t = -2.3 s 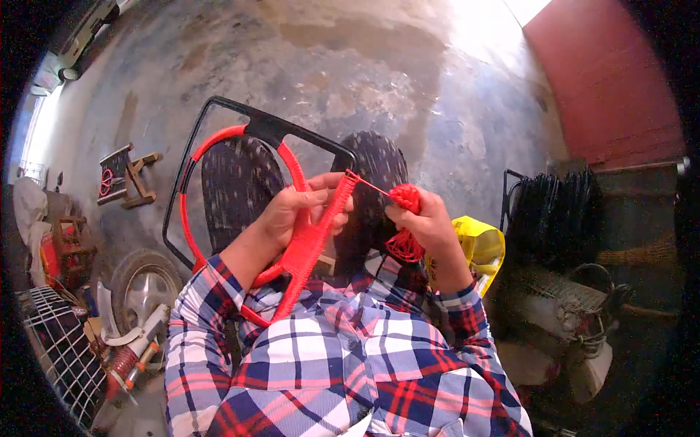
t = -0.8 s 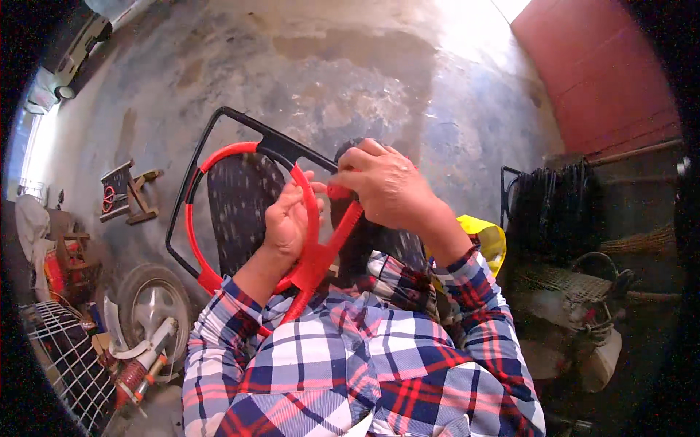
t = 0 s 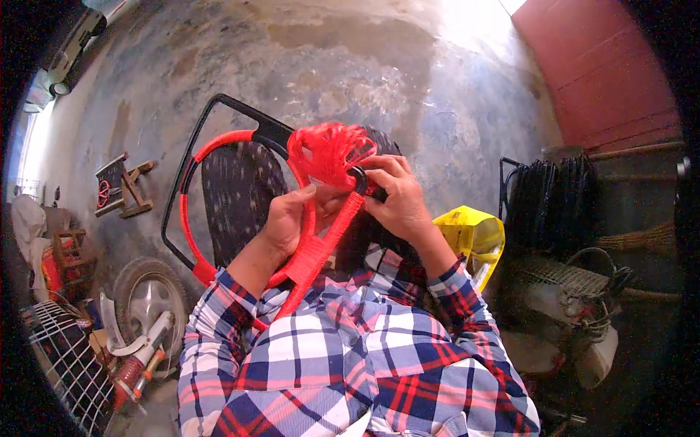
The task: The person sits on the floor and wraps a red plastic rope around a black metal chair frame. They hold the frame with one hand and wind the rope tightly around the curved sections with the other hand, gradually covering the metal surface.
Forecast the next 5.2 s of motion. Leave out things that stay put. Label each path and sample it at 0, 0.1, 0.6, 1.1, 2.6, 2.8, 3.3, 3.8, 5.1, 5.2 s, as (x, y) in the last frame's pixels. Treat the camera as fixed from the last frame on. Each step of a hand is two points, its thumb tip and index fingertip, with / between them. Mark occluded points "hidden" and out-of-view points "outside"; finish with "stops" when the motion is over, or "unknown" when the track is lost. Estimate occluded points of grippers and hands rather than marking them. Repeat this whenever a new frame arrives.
bundle of red plastic rope: (330, 155) (326, 160) (479, 205) (404, 216) (407, 229) (412, 227) (478, 210) (543, 228) (363, 213) (361, 209)
left hand: (308, 183)/(345, 181) (308, 182)/(343, 180) (325, 194)/(351, 190) (329, 203)/(352, 184) (324, 193)/(346, 188) (323, 193)/(346, 189) (321, 194)/(342, 185) (322, 181)/(345, 178) (300, 176)/(327, 180) (295, 176)/(320, 178)
right hand: (365, 199)/(367, 172) (369, 197)/(374, 173) (495, 177)/(488, 159) (389, 206)/(393, 195) (392, 225)/(398, 210) (397, 222)/(403, 206) (481, 184)/(484, 181) (570, 226)/(567, 213) (366, 194)/(362, 153) (361, 187)/(357, 155)

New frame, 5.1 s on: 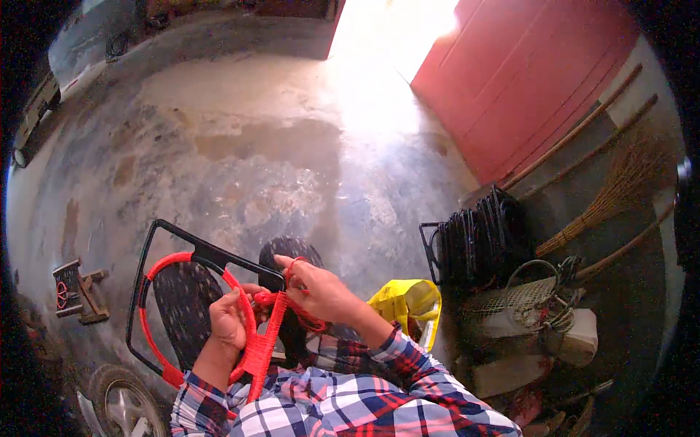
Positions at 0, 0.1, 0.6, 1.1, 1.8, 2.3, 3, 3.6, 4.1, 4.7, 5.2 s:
bundle of red plastic rope: (293, 309) (290, 307) (268, 295) (259, 293) (279, 275) (328, 302) (403, 284) (349, 304) (321, 311) (312, 313) (312, 311)
left hand: (236, 288)/(258, 288) (231, 288)/(252, 286) (229, 287)/(245, 284) (230, 287)/(246, 282) (228, 287)/(245, 279) (239, 286)/(261, 286) (254, 299)/(284, 294) (255, 306)/(279, 294) (260, 310)/(280, 291) (266, 305)/(280, 292) (262, 298)/(281, 295)
right hand: (291, 293)/(281, 261) (286, 289)/(276, 264) (292, 286)/(263, 272) (270, 301)/(261, 282) (281, 263)/(280, 253) (329, 299)/(325, 289) (406, 256)/(406, 258) (344, 284)/(341, 281) (312, 287)/(312, 291) (297, 296)/(303, 296) (296, 299)/(295, 296)

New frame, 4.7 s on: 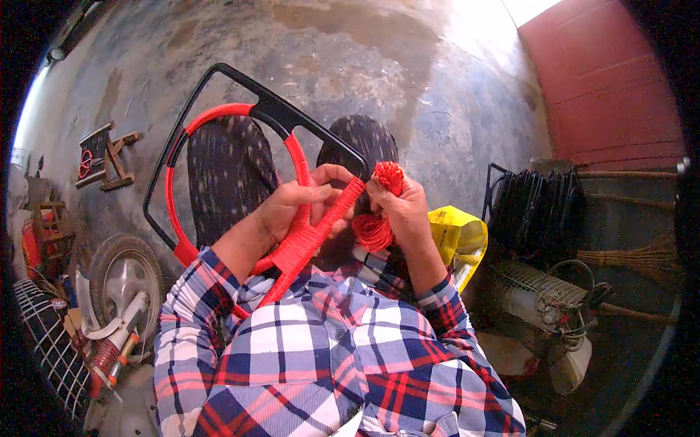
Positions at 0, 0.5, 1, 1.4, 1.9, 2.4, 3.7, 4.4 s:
bundle of red plastic rope: (378, 212) (377, 209) (376, 216) (414, 219) (423, 217) (395, 215) (412, 216) (426, 209)
left hand: (331, 186)/(351, 176) (326, 177)/(349, 180) (323, 176)/(352, 178) (321, 173)/(352, 180) (324, 172)/(353, 177) (323, 171)/(353, 178) (312, 168)/(346, 173) (308, 169)/(346, 178)
right hand: (369, 186)/(375, 188) (364, 190)/(363, 185) (368, 192)/(368, 189) (428, 183)/(418, 180) (421, 187)/(414, 181) (377, 207)/(379, 206) (418, 191)/(406, 176) (431, 183)/(423, 171)

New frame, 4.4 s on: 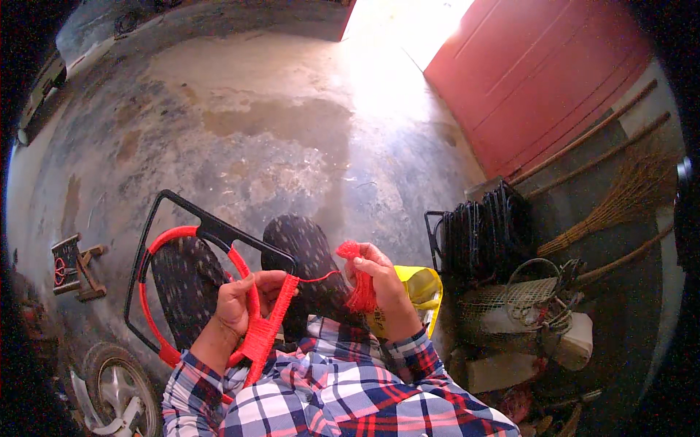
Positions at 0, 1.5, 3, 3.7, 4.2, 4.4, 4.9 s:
bundle of red plastic rope: (359, 280) (325, 287) (297, 263) (290, 248) (283, 246) (276, 247) (349, 271)
left hand: (251, 272)/(284, 273) (255, 271)/(285, 270) (244, 265)/(261, 253) (248, 267)/(275, 265) (249, 269)/(275, 260) (250, 271)/(275, 260) (258, 270)/(285, 267)
right hand: (356, 258)/(348, 249) (312, 291)/(307, 286) (283, 274)/(266, 256) (314, 249)/(316, 225) (308, 276)/(307, 257) (308, 282)/(308, 263) (382, 256)/(374, 246)

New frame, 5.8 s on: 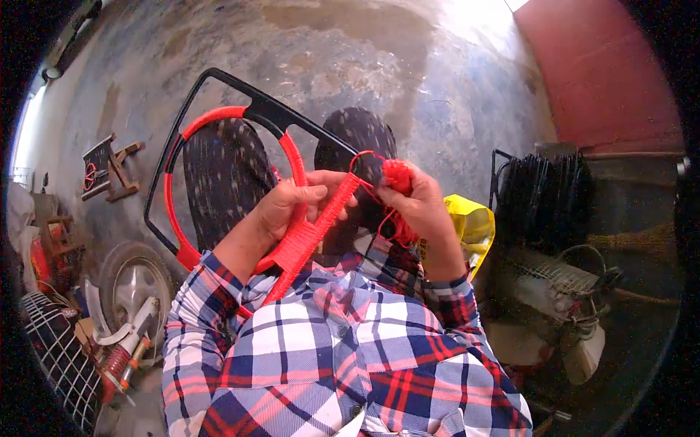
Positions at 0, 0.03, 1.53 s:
bundle of red plastic rope: (400, 201) (404, 201) (425, 225)
right hand: (381, 191)/(384, 176) (385, 191)/(389, 176) (424, 210)/(423, 192)

